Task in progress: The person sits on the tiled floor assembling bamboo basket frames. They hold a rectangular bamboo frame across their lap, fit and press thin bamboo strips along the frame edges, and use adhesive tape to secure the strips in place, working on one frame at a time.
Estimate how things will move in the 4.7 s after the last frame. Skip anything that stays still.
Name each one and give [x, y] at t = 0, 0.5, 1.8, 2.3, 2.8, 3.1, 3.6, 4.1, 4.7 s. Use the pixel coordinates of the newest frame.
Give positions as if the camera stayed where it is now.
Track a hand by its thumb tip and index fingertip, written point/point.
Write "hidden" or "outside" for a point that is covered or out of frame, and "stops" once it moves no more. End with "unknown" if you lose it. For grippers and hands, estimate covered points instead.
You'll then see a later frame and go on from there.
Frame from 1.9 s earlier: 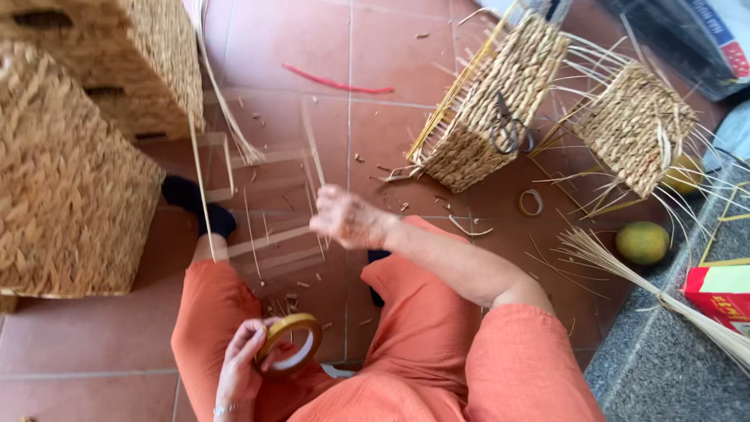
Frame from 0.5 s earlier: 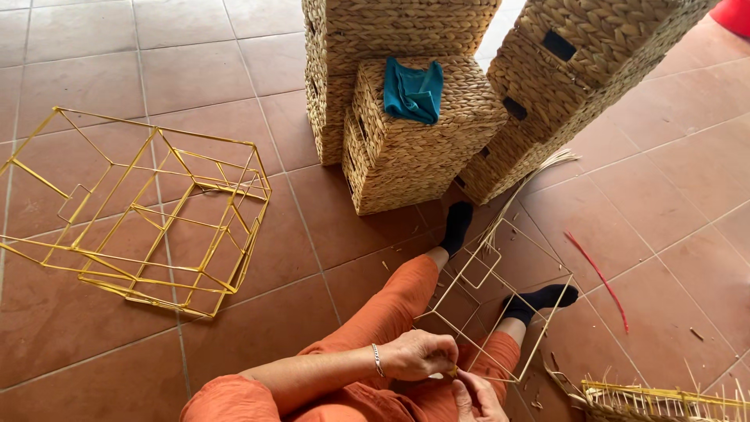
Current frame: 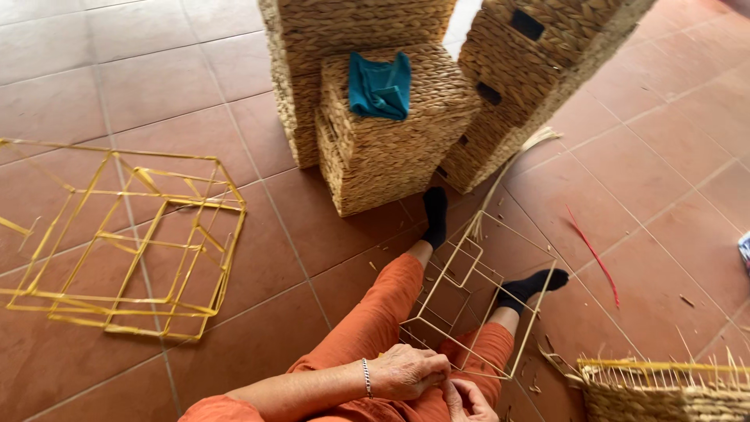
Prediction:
cream rectangular basket frame: [478, 298] [478, 298] [478, 298] [480, 304] [479, 299] [481, 297] [489, 303] [489, 304] [495, 294]
large yellow tape roll: hidden hidden [440, 380] [429, 374] [382, 329] [384, 323] [374, 317] [376, 327] hidden
left hand: [441, 380]/[442, 376] [435, 392]/[445, 384] [446, 393]/[449, 378] [425, 379]/[429, 370] [401, 341]/[378, 330] [404, 336]/[379, 322] [405, 347]/[412, 341] [403, 345]/[411, 343] [441, 364]/[439, 358]
right hand: [447, 383]/[448, 381] [445, 397]/[448, 395] [502, 407]/[504, 408] [499, 402]/[503, 405] [502, 397]/[507, 402] [504, 397]/[508, 401] [499, 399]/[498, 389] [496, 395]/[504, 392] [530, 373]/[558, 370]

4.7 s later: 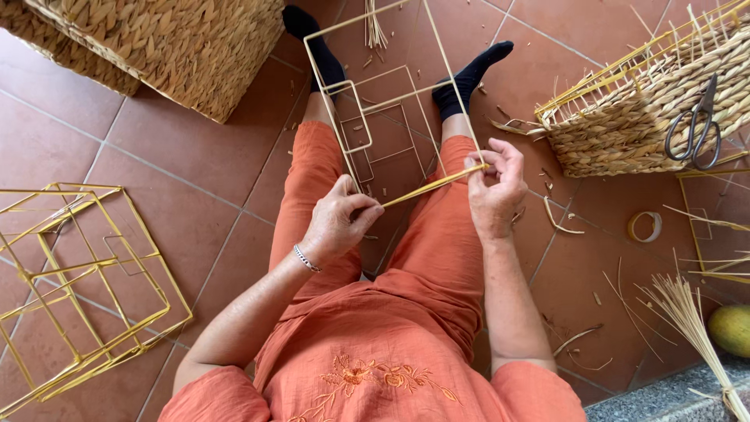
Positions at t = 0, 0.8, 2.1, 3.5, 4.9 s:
cream rectangular basket frame: [393, 105] [348, 108] [357, 117] [377, 106] [375, 88]
large yellow tape roll: hidden hidden hidden [386, 214] [240, 116]
left hand: [378, 211]/[375, 206] [397, 225]/[398, 213] [421, 219]/[415, 208] [409, 255]/[388, 245] [276, 126]/[236, 120]
right hand: [470, 160]/[494, 142] [466, 126]/[484, 113] [430, 193]/[429, 193] [458, 163]/[443, 182] [450, 183]/[448, 170]

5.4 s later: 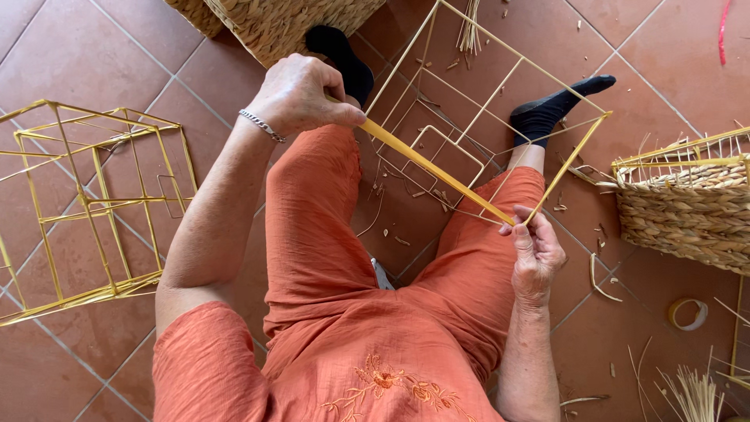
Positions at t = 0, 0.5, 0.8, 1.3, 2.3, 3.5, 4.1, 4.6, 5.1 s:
cream rectangular basket frame: [480, 115] [480, 114] [483, 115] [453, 120] stops
large yellow tape roll: [341, 104] [347, 108] [342, 142] [335, 196] [323, 203] hidden hidden hidden hidden
left hand: [355, 118]/[337, 109] [366, 120]/[370, 101] [375, 142]/[374, 132] [393, 209]/[389, 209] [396, 208]/[391, 204] [401, 223]/[413, 210] [405, 219]/[402, 214] [401, 214]/[408, 207] [405, 219]/[401, 215]
right hand: [518, 225]/[518, 209] [521, 221]/[521, 207] [535, 213]/[536, 195] [571, 150]/[574, 143] [550, 163]/[543, 158] [483, 191]/[478, 186] [455, 194]/[458, 184] [429, 201]/[436, 181] [430, 202]/[431, 204]

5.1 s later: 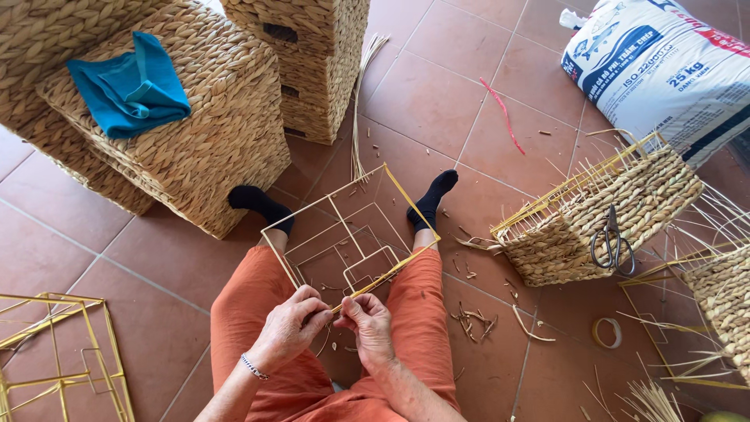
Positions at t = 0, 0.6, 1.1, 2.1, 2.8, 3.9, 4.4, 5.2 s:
cream rectangular basket frame: [348, 234] [349, 233] [348, 234] [349, 234] [347, 236] [339, 234] [338, 237] [342, 214]
large yellow tape roll: hidden hidden hidden hidden hidden [307, 309] [290, 344] [302, 331]
left hand: [328, 317]/[325, 315] [331, 315]/[323, 313] [328, 315]/[322, 314] [328, 316]/[323, 317] [328, 319]/[323, 317] [311, 332]/[294, 284] [282, 347]/[289, 342] [307, 326]/[310, 339]
right hand: [350, 300]/[352, 301] [351, 298]/[342, 296] [353, 293]/[344, 291] [390, 270]/[381, 259] [421, 245]/[410, 245] [324, 302]/[322, 299] [327, 308]/[319, 308] [336, 269]/[343, 275]

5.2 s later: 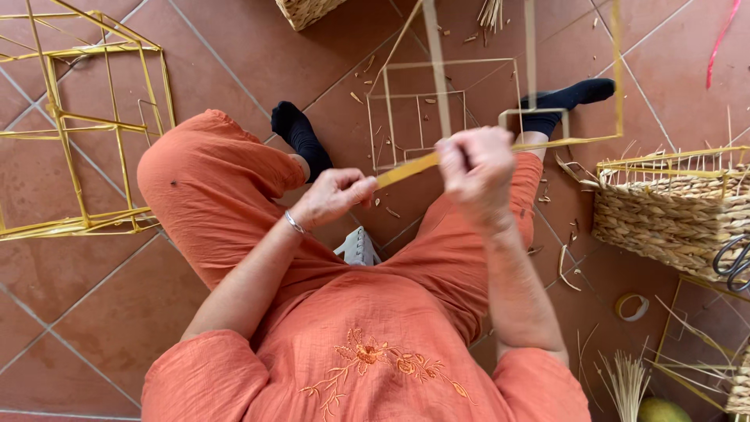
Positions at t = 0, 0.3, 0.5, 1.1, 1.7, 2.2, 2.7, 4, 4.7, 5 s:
cream rectangular basket frame: [492, 70] [450, 61] [417, 78] [415, 116] [422, 113] [429, 109] [428, 107] [436, 101] [434, 106] [438, 108]
large yellow tape roll: [366, 186] [426, 139] [447, 141] [423, 180] [311, 172] [296, 153] [294, 149] [312, 164] [289, 170] [304, 177]
left hand: [374, 184]/[370, 197] [406, 145]/[420, 142] [436, 137]/[446, 144] [435, 181]/[423, 186] [312, 168]/[308, 177] [316, 155]/[289, 160] [314, 150]/[287, 154] [334, 162]/[327, 160] [337, 169]/[328, 168] [349, 180]/[337, 178]
right hand: [445, 143]/[451, 154] [575, 104]/[572, 115] [545, 128]/[544, 134] [516, 169]/[521, 170] [523, 162]/[528, 164] [526, 159]/[532, 162] [527, 159]/[532, 162] [531, 131]/[538, 142] [467, 151]/[475, 155] [462, 147]/[469, 151]

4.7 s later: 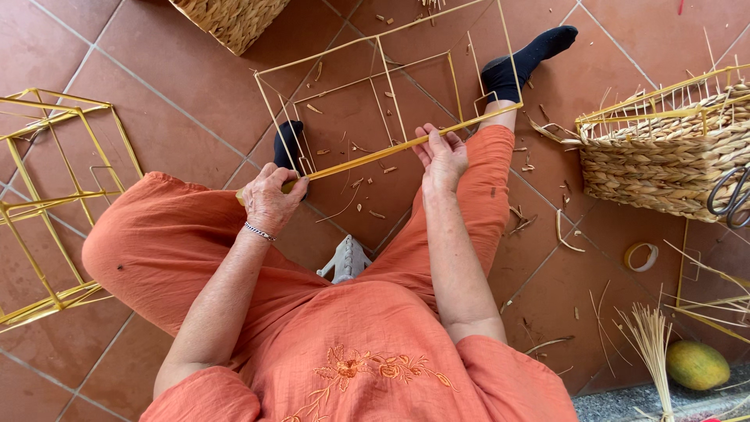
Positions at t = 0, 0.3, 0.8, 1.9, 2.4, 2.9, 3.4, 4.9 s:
cream rectangular basket frame: [389, 94] [393, 94] [392, 89] [393, 85] [391, 82] [387, 89] [385, 93] [390, 64]
large yellow tape roll: [258, 192] [274, 196] [266, 191] [267, 187] [260, 194] [258, 197] [259, 199] [260, 170]
left hand: [306, 179]/[296, 181] [320, 189]/[308, 189] [321, 186]/[309, 188] [323, 185]/[317, 180] [318, 180]/[316, 178] [317, 188]/[315, 188] [316, 191]/[312, 192] [321, 156]/[318, 156]
right hand: [434, 131]/[444, 133] [428, 128]/[438, 130] [410, 135]/[416, 133] [331, 169]/[342, 156] [335, 163]/[342, 153] [433, 121]/[431, 132] [492, 84]/[481, 95] [426, 81]/[425, 90]

